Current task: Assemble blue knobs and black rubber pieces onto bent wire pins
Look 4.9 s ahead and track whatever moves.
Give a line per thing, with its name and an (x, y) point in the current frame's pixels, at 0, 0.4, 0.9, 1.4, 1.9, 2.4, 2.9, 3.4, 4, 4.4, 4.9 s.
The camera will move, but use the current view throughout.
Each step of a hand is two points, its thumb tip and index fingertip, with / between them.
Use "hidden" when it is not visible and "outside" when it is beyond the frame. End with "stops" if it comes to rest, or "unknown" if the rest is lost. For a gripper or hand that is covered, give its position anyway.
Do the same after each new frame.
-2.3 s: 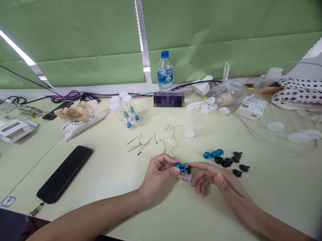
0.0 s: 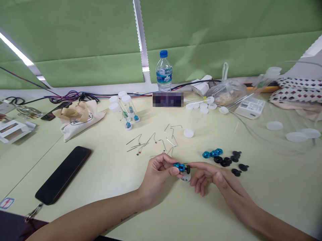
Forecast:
blue knob with black round screw head and wire pin: (182, 167) (184, 171) (189, 178) (189, 178) (192, 179) (198, 173) (196, 172) (197, 172) (186, 180) (180, 180) (180, 183)
left hand: (155, 168)/(151, 166) (158, 174)/(153, 171) (163, 185)/(156, 176) (164, 186)/(157, 178) (168, 197)/(164, 176) (147, 130)/(138, 114) (146, 118)/(135, 105) (147, 119)/(139, 106) (164, 200)/(164, 178) (156, 184)/(156, 180) (155, 189)/(154, 184)
right hand: (189, 171)/(162, 168) (174, 180)/(161, 171) (167, 186)/(165, 181) (168, 184)/(163, 180) (170, 181)/(164, 186) (178, 175)/(170, 177) (176, 173)/(168, 178) (177, 173)/(168, 177) (168, 183)/(164, 190) (168, 192)/(165, 183) (171, 194)/(163, 188)

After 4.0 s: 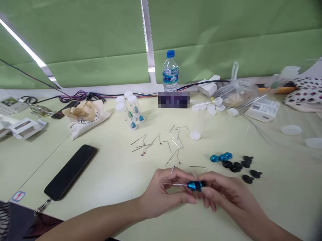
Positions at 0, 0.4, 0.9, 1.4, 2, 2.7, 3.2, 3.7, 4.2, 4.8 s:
blue knob with black round screw head and wire pin: (195, 186) (189, 186) (188, 189) (188, 186) (188, 187) (187, 187) (187, 185) stops
left hand: (171, 207)/(171, 183) (162, 189)/(162, 185) (162, 194)/(161, 189) (162, 191)/(161, 187) (162, 191)/(160, 188) (162, 191)/(160, 188) (161, 190)/(160, 187) stops
right hand: (175, 189)/(170, 195) (176, 197)/(173, 188) (178, 200)/(170, 193) (177, 196)/(172, 187) (201, 204)/(173, 182) (210, 205)/(174, 183) (213, 207)/(175, 182) (211, 208)/(174, 183) (212, 207)/(173, 181) (211, 205)/(171, 181)

